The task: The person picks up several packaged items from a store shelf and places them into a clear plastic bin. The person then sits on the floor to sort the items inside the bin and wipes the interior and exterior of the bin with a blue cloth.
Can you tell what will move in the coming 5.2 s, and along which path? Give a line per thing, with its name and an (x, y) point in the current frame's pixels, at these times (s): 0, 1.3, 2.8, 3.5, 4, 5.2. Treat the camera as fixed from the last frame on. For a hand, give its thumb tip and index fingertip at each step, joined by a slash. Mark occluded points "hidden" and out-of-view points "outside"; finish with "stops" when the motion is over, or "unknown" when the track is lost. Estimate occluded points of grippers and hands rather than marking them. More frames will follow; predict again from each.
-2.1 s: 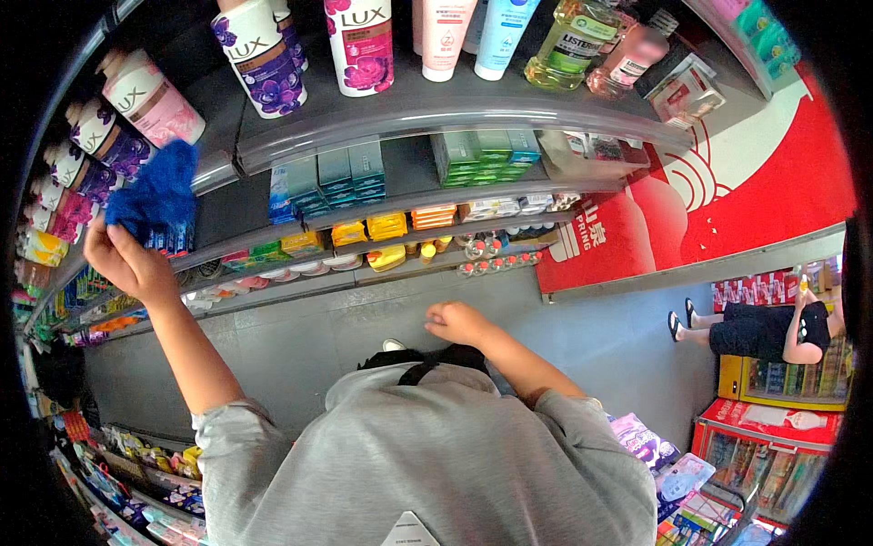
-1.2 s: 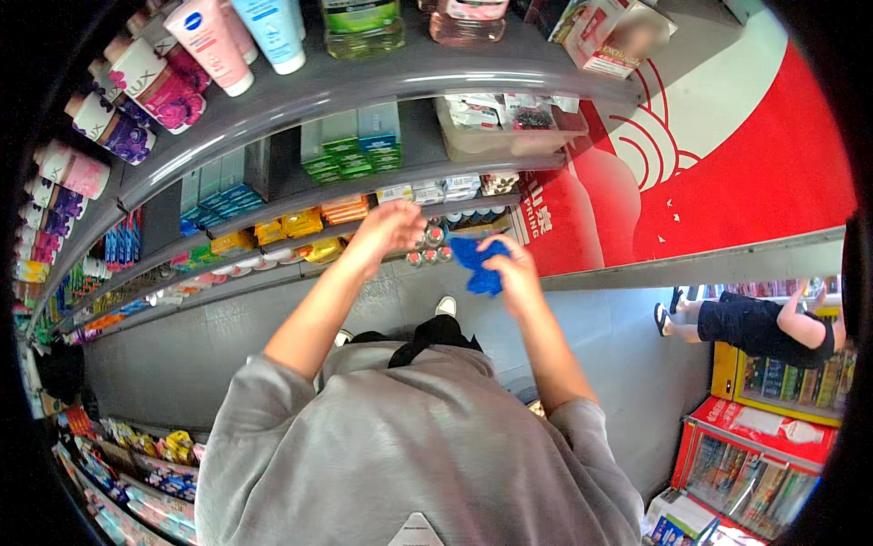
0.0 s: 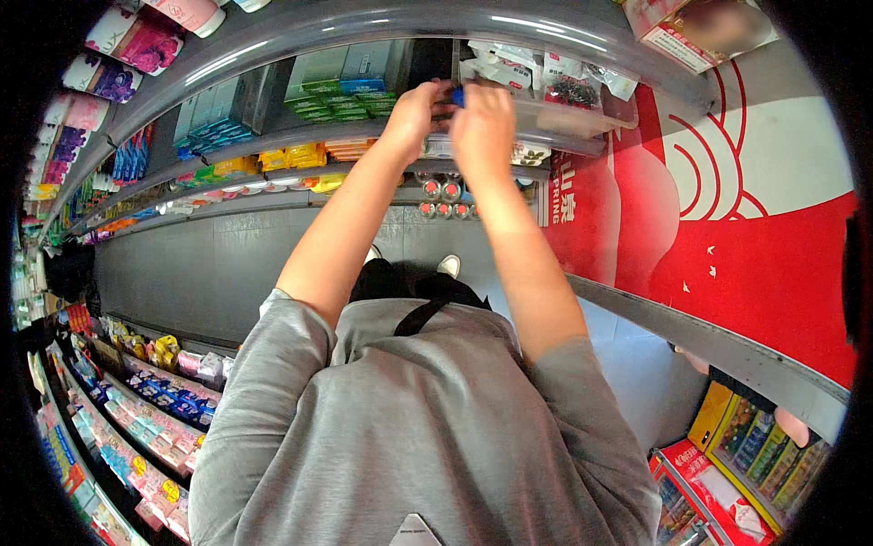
blue cloth: (457, 97) (586, 121) (530, 222) (546, 244) (573, 241) (626, 237)
clear plastic bin: (543, 87) (544, 91) (511, 122) (516, 141) (518, 170) (509, 185)
left hand: (435, 83)/(454, 84) (471, 92)/(472, 96) (516, 186)/(529, 202) (480, 199)/(493, 216) (438, 224)/(444, 240) (415, 261)/(432, 269)
right hand: (470, 106)/(469, 89) (597, 135)/(595, 112) (533, 237)/(536, 204) (553, 263)/(540, 237) (566, 264)/(558, 234) (636, 238)/(651, 211)

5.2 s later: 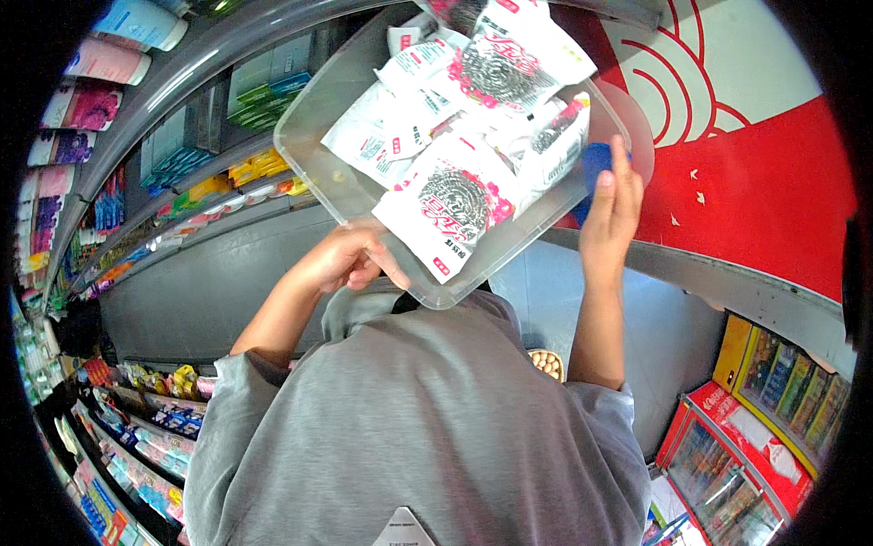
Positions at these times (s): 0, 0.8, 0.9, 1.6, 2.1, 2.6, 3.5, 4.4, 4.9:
blue cloth: (595, 175) (536, 290) (524, 307) (435, 318) (442, 321) (427, 325) (432, 314) (436, 327) (424, 327)
clear plastic bin: (453, 143) (428, 186) (430, 196) (413, 222) (427, 224) (406, 245) (421, 231) (414, 226) (411, 215)
orange-label steel scourer packet: hidden hidden hidden outside outside outside outside (395, 211) (384, 222)
left hand: (376, 241)/(397, 246) (346, 275)/(362, 264) (344, 272)/(357, 266) (345, 225)/(331, 239) (383, 0)/outside outside outside (375, 194)/(377, 179) (339, 228)/(337, 210)
right hand: (606, 173)/(618, 142) (542, 259)/(542, 250) (532, 278)/(534, 267) (454, 304)/(455, 300) (457, 311)/(460, 306) (441, 316)/(441, 319) (447, 304)/(448, 305) (448, 312)/(453, 307) (444, 313)/(450, 309)

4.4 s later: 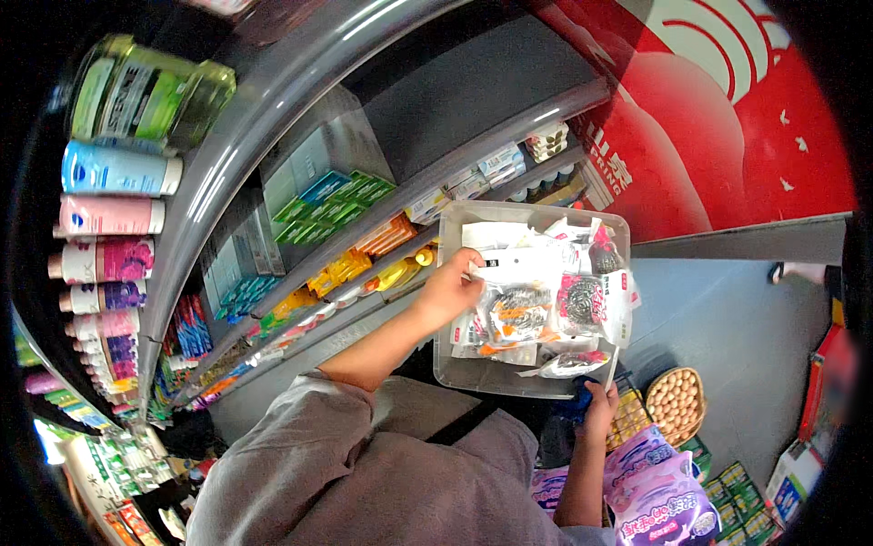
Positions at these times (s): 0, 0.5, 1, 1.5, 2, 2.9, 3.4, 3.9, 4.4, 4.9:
blue cloth: (578, 401) (568, 407) (552, 421) (538, 423) (531, 426) (477, 403) (501, 378) (520, 361) stops
clear plastic bin: (532, 300) (529, 294) (539, 308) (538, 316) (547, 335) (515, 336) (531, 318) (535, 303) stops
orange-label steel scourer packet: (516, 303) (541, 287) stops
left hand: (485, 285)/(482, 268) (455, 329)/(446, 306) (455, 352)/(458, 355) (502, 374)/(504, 384) (511, 375)/(511, 380) (475, 357)/(475, 361) (499, 336)/(498, 338) (501, 326)/(501, 330) (517, 350)/(514, 353) (518, 352)/(514, 352)
right hand: (588, 383)/(592, 376) (586, 388)/(591, 381) (574, 407)/(581, 395) (560, 411)/(562, 399) (555, 413)/(550, 405) (500, 401)/(500, 397) (516, 372)/(514, 372) (521, 355)/(525, 355) (523, 351)/(527, 353) (532, 352)/(537, 353)

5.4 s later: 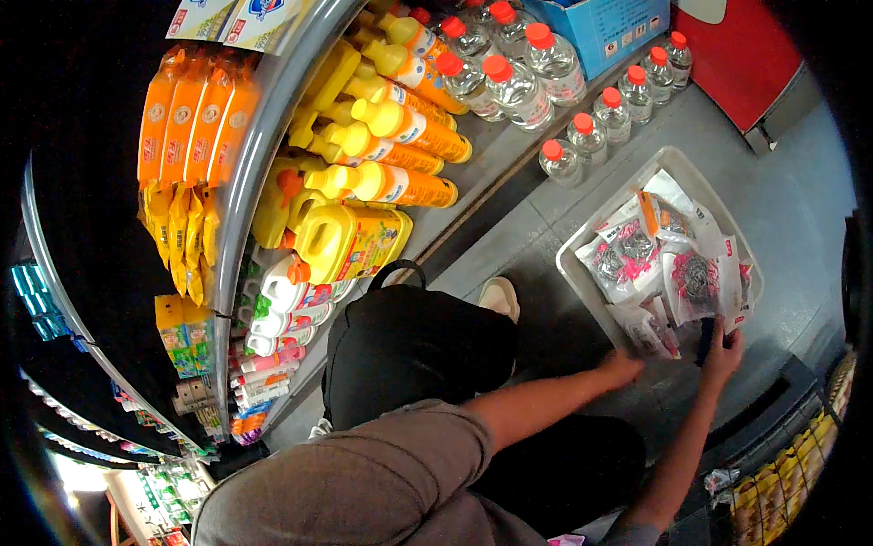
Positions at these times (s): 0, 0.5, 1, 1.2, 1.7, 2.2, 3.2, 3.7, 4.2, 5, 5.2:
blue cloth: (709, 339) (695, 355) (693, 350) (716, 338) (758, 296) (736, 224) (663, 148) (580, 233) (542, 309) (740, 394) (708, 394)
left hand: (642, 364)/(633, 367) (643, 355)/(633, 358) (636, 358)/(626, 360) (633, 356)/(624, 363) (626, 357)/(618, 364) (636, 365)/(630, 367) (660, 370)/(653, 372) (666, 354)/(666, 346) (664, 364)/(658, 364) (639, 398)/(637, 398) (651, 364)/(644, 368)
right hand: (718, 321)/(723, 324) (696, 346)/(708, 363) (694, 359)/(689, 359) (720, 344)/(711, 342) (767, 308)/(758, 304) (742, 221)/(745, 223) (676, 152)/(677, 139) (574, 269)/(568, 254) (544, 289)/(551, 291) (759, 382)/(771, 361) (724, 379)/(734, 365)

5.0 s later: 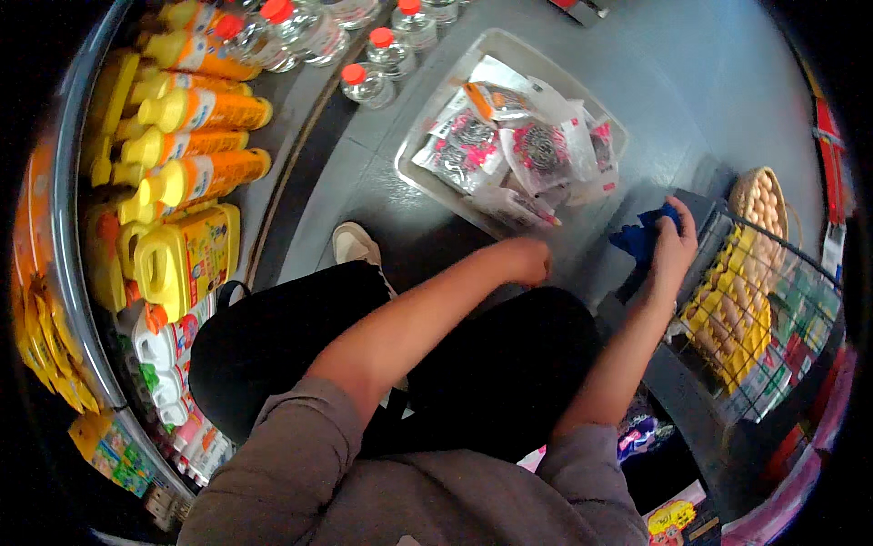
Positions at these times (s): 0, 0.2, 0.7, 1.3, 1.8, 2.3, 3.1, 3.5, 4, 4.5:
blue cloth: (644, 235) (608, 249) (571, 256) stops
pink-label steel scourer packet: (542, 149) (542, 149) (542, 149) (542, 149) (542, 149) (542, 149) (567, 168) (622, 216) (623, 257) (587, 236)
pink-label steel scourer packet: hidden hidden hidden hidden hidden hidden hidden hidden (596, 294) (580, 283)
left hand: (539, 279)/(536, 280) (535, 242)/(530, 248) (409, 161)/(391, 166) (397, 156)/(383, 150) (461, 174)/(460, 163) (477, 170)/(482, 160) (508, 154)/(513, 149) (586, 189)/(601, 161) (578, 307)/(612, 240) (588, 274)/(582, 242)
right hand: (658, 219)/(662, 198) (618, 230)/(621, 215) (574, 232)/(578, 226) (570, 240)/(579, 229) (612, 190)/(620, 185) (585, 165)/(603, 153) (605, 187)/(609, 187) (645, 253)/(666, 243) (633, 313)/(646, 290) (629, 277)/(626, 258)

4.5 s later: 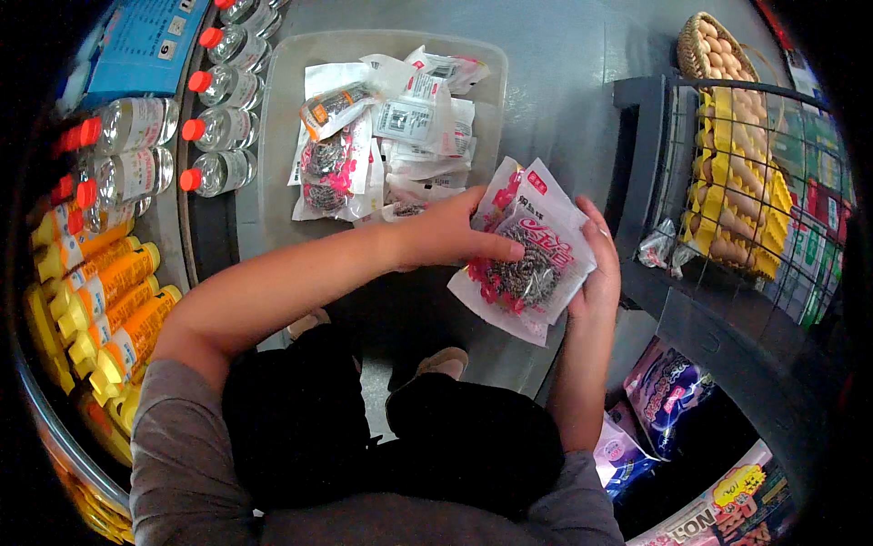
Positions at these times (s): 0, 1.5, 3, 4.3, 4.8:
pink-label steel scourer packet: (505, 205) (550, 167) (550, 167) hidden hidden
pink-label steel scourer packet: (527, 262) (563, 188) stops
left hand: (519, 257)/(510, 209) (511, 187)/(515, 181) (476, 177)/(479, 174) (453, 162)/(445, 177) (447, 170)/(442, 181)
right hand: (588, 224)/(579, 199) (545, 271)/(552, 261) (703, 222)/(736, 232) unknown

